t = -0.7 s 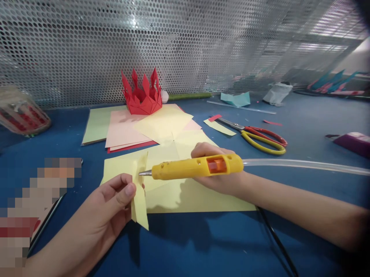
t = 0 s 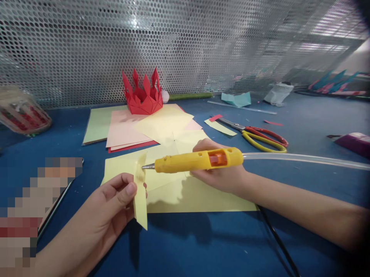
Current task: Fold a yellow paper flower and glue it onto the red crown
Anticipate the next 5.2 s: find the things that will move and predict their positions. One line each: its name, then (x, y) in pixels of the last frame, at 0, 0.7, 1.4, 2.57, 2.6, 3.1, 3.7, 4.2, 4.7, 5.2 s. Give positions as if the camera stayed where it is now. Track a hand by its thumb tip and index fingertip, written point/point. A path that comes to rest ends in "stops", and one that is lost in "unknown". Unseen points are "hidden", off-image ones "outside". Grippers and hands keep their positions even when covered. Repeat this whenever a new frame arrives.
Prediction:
yellow hot glue gun: (198, 161) (194, 167) (202, 180) (238, 118) (238, 118) (246, 121) stops
folded yellow paper flower: (140, 189) (142, 191) (139, 188) (139, 191) (138, 191) (145, 213) (152, 203) (150, 205) stops
left hand: (141, 181)/(140, 177) (145, 182)/(134, 190) (144, 183)/(140, 180) (141, 185)/(137, 185) (141, 187)/(137, 186) (148, 202)/(141, 206) (157, 199)/(142, 206) (155, 204)/(139, 210) (148, 205)/(138, 216) (139, 206)/(146, 213)
right hand: (190, 165)/(195, 161) (188, 174)/(191, 169) (195, 183)/(201, 177) (246, 110)/(244, 110) (245, 109)/(244, 108) (173, 206)/(171, 201) (158, 236)/(154, 223) (155, 241)/(158, 220) (156, 248)/(156, 216) (157, 211)/(165, 197)

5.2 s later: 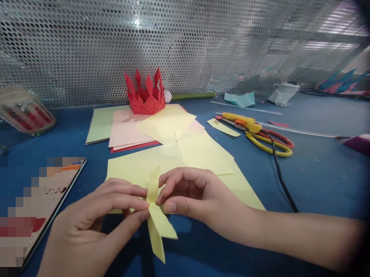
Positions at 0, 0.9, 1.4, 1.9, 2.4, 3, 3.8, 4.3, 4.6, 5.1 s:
folded yellow paper flower: (154, 209) (156, 213) (157, 213) (160, 215) (159, 217) (157, 216) (158, 212) (160, 220) stops
left hand: (142, 207)/(149, 214) (143, 212)/(145, 219) (145, 211)/(150, 220) (146, 213)/(153, 222) (147, 213)/(153, 225) (151, 213)/(159, 209) (153, 214)/(155, 202) (150, 221)/(153, 230) (149, 219)/(152, 229) (150, 217)/(156, 230)
right hand: (160, 213)/(168, 198) (155, 230)/(165, 201) (155, 227)/(165, 199) (153, 223)/(169, 203) (154, 226)/(166, 207) (160, 215)/(162, 217) (162, 208)/(161, 208) (165, 220)/(165, 222) (168, 215)/(171, 219) (168, 231)/(170, 222)

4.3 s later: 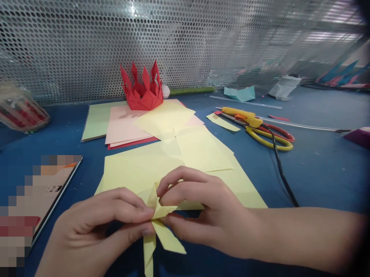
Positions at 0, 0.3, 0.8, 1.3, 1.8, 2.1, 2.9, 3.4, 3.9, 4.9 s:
left hand: (147, 219)/(151, 228) (146, 216)/(150, 227) (148, 215)/(154, 228) (149, 223)/(156, 233) (147, 222)/(157, 235) (147, 221)/(160, 233) (149, 216)/(153, 232) (148, 219)/(154, 225) (147, 215)/(154, 228) (144, 218)/(152, 235)
right hand: (163, 218)/(163, 220) (166, 213)/(168, 216) (166, 229)/(167, 220) (165, 233)/(167, 228) (166, 227)/(166, 225) (165, 225)/(171, 227) (157, 228)/(161, 211) (159, 229)/(174, 218) (159, 223)/(161, 213) (157, 228)/(161, 218)

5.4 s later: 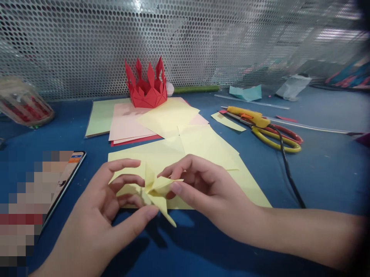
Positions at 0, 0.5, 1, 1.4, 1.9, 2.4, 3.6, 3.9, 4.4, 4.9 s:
folded yellow paper flower: (156, 190) (161, 192) (151, 186) (149, 191) (148, 196) (151, 205) (159, 188) (161, 189) (159, 189) (160, 193)
left hand: (152, 201)/(140, 166) (156, 218)/(168, 178) (151, 190)/(159, 188) (154, 197)/(158, 191) (158, 205)/(156, 197) (165, 207)/(157, 196) (148, 199)/(138, 182) (151, 211)/(157, 225) (153, 213)/(159, 218) (156, 210)/(162, 221)
right hand: (164, 186)/(173, 185) (158, 205)/(172, 194) (163, 185)/(160, 178) (162, 194)/(165, 192) (171, 196)/(167, 198) (166, 214)/(160, 209) (160, 215)/(173, 193) (166, 208)/(173, 201) (163, 211)/(166, 206) (164, 210)/(161, 214)

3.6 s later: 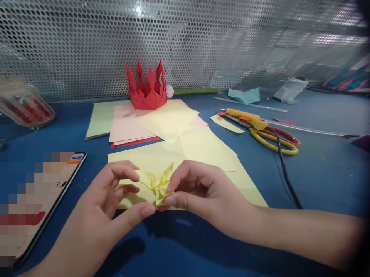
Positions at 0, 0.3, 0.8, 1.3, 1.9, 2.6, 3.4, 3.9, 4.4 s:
left hand: (148, 200)/(138, 183) (150, 212)/(156, 225) (152, 213)/(158, 219) (155, 211)/(161, 221) (157, 214)/(162, 217) (156, 207)/(150, 218) (154, 194)/(159, 198) (156, 196)/(159, 203) (164, 205)/(164, 210)
right hand: (159, 215)/(171, 194) (165, 209)/(172, 202) (162, 211)/(165, 206) (163, 210)/(160, 215) (162, 212)/(164, 210) (169, 213)/(168, 222) (180, 211)/(171, 226) (163, 210)/(179, 212) (162, 200)/(174, 187)

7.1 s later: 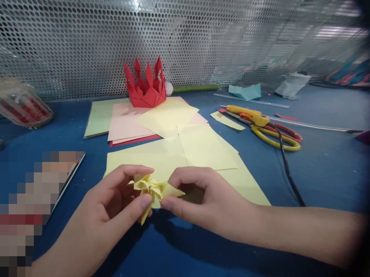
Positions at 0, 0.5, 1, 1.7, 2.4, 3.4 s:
left hand: (157, 191)/(150, 169) (153, 195)/(161, 172) (145, 186)/(141, 174) (145, 200)/(149, 204) (142, 201)/(146, 212) (146, 207)/(153, 218)
right hand: (159, 203)/(171, 207) (152, 221)/(174, 214) (152, 210)/(162, 218) (162, 207)/(161, 216) (162, 206)/(162, 214) (161, 211)/(159, 213)

